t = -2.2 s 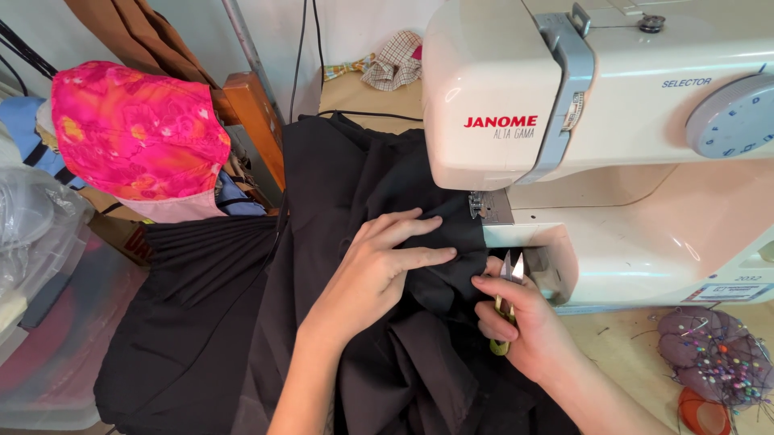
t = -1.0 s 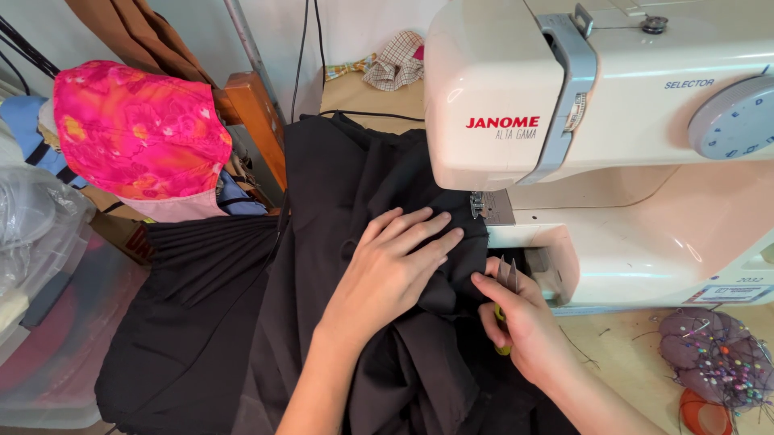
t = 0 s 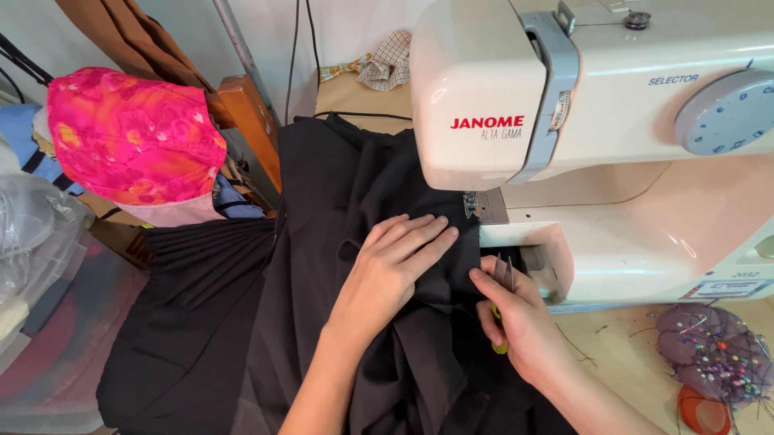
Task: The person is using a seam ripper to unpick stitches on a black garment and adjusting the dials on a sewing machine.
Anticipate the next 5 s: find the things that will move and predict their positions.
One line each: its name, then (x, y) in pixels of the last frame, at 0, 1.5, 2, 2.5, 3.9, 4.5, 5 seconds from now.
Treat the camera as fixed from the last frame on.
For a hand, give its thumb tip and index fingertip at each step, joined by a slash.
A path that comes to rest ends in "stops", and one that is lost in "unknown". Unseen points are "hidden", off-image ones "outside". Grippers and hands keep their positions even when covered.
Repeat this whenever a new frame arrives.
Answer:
left hand: (419, 249)/(453, 230) (430, 247)/(442, 211) (433, 257)/(445, 222) (419, 258)/(444, 230) (401, 262)/(395, 274) (393, 259)/(440, 231) (402, 275)/(442, 259)
right hand: (470, 271)/(482, 288) (464, 273)/(492, 298) (460, 276)/(496, 300) (465, 273)/(494, 295) (465, 282)/(486, 298) (459, 282)/(496, 299) (459, 276)/(487, 298)

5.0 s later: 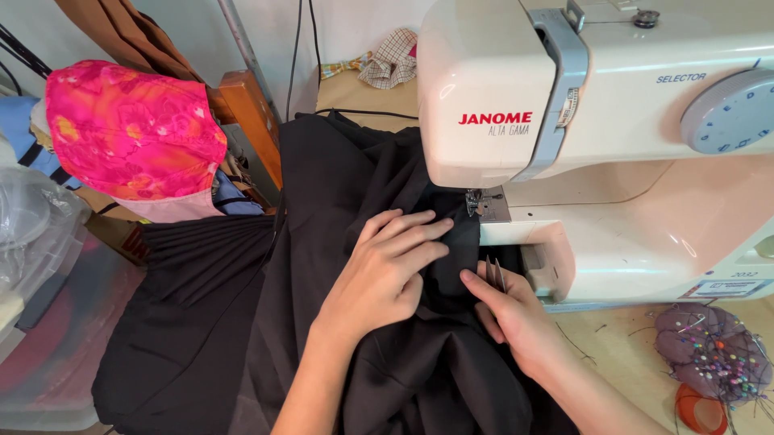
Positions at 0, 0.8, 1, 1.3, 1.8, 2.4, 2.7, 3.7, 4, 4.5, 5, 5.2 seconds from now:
left hand: (404, 272)/(445, 255) (400, 252)/(420, 218) (388, 247)/(417, 218) (399, 263)/(415, 272) (396, 241)/(393, 257) (388, 242)/(443, 218) (429, 259)/(444, 235) (386, 237)/(438, 219) (387, 239)/(434, 222) (388, 237)/(437, 219) (393, 240)/(441, 223) (394, 242)/(439, 222)

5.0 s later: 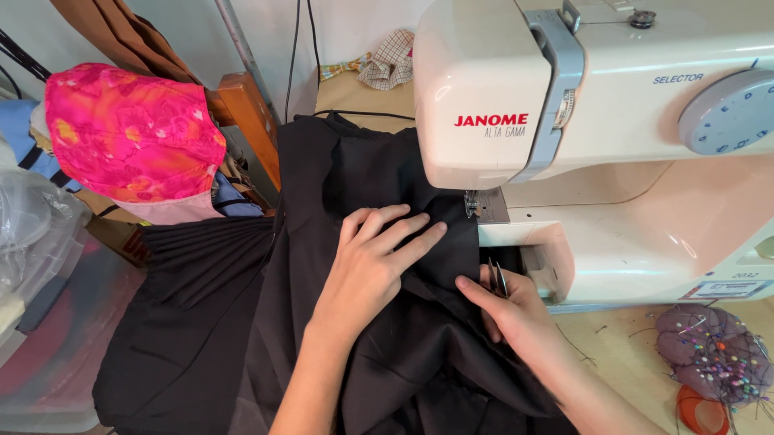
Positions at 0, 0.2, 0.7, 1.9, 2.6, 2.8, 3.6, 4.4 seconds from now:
left hand: (392, 242)/(440, 225) (393, 244)/(438, 224) (403, 258)/(440, 227) (439, 267)/(425, 219) (408, 234)/(411, 226) (397, 240)/(434, 222) (411, 254)/(436, 223) (418, 248)/(428, 217)
right hand: (456, 280)/(495, 302) (459, 279)/(497, 302) (458, 280)/(497, 305) (453, 284)/(493, 312) (457, 279)/(485, 299) (455, 282)/(491, 304) (460, 278)/(489, 295) (466, 273)/(483, 290)

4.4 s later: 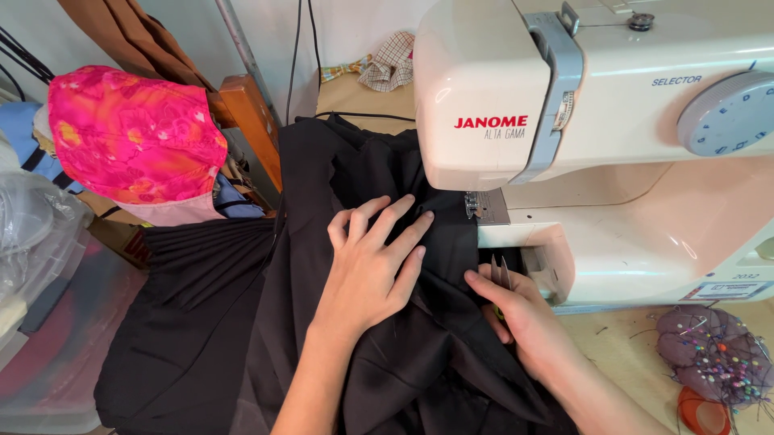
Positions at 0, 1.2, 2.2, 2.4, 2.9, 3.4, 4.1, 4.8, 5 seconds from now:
yellow-green thread snips: (501, 292) (504, 288) (504, 289) (504, 289) (504, 286) (508, 283) (523, 272) hidden hidden
left hand: (417, 248)/(428, 217) (431, 266)/(426, 259) (411, 243)/(449, 233) (412, 250)/(457, 237) (416, 247)/(449, 231) (423, 253)/(454, 223) (435, 251)/(438, 210) (436, 254)/(452, 224) (437, 254)/(451, 224)
right hand: (466, 273)/(483, 290) (468, 273)/(479, 284) (466, 283)/(492, 297) (464, 283)/(500, 296) (472, 271)/(492, 286) (476, 268)/(486, 276) (500, 259)/(483, 250) (739, 225)/(747, 247) (739, 229)/(761, 252)

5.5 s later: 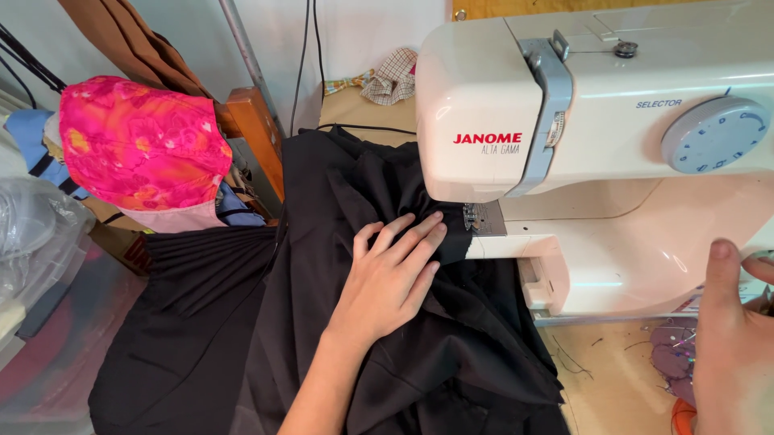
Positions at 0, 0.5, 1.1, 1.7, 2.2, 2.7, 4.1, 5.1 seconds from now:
black garment: (405, 331) (404, 329) (405, 329) (405, 324) (405, 324) (404, 325) (394, 319) (387, 339)
yellow-green thread snips: hidden hidden (689, 318) (543, 221) (538, 221) (546, 224) hidden (503, 305)
left hand: (432, 262)/(443, 230) (432, 261)/(440, 230) (424, 255)/(440, 227) (424, 253)/(438, 224) (426, 254)/(437, 221) (416, 253)/(431, 245) (449, 295)/(422, 312) (426, 310)/(461, 271)
right hand: (730, 246)/(743, 268) (726, 240)/(727, 270) (651, 264)/(660, 294) (535, 169)/(513, 189) (528, 164)/(523, 200) (552, 151)/(530, 163) (468, 269)/(455, 261) (496, 281)/(467, 294)

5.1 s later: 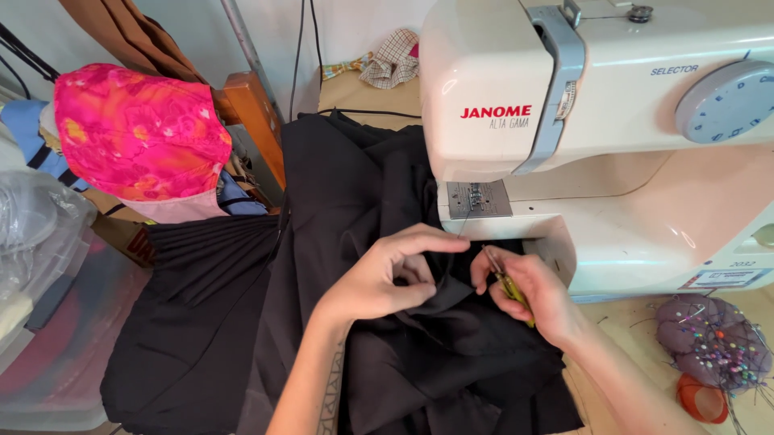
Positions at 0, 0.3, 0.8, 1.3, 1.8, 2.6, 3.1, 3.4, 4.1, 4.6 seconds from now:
black garment: (393, 319) (393, 323) (394, 327) (395, 325) (398, 305) (398, 302) (400, 309) (395, 314) (398, 319) (400, 326)
yellow-green thread snips: (508, 284) (499, 305) (491, 308) (498, 287) (533, 294) (548, 250) (535, 254) (526, 261) (544, 261) (552, 263)
left hand: (431, 290)/(466, 249) (444, 306)/(475, 250) (449, 309)/(480, 252) (450, 305)/(473, 246) (392, 210)/(367, 183) (416, 239)/(413, 205) (447, 275)/(432, 201) (471, 331)/(469, 249) (454, 286)/(447, 236) (456, 307)/(476, 292)
right hand: (500, 260)/(471, 274) (491, 295)/(463, 303) (481, 295)/(446, 295) (466, 295)/(452, 291) (521, 333)/(530, 324) (513, 235)/(496, 212) (493, 247)/(480, 222) (471, 279)/(473, 231) (507, 277)/(490, 245) (549, 242)/(523, 220)

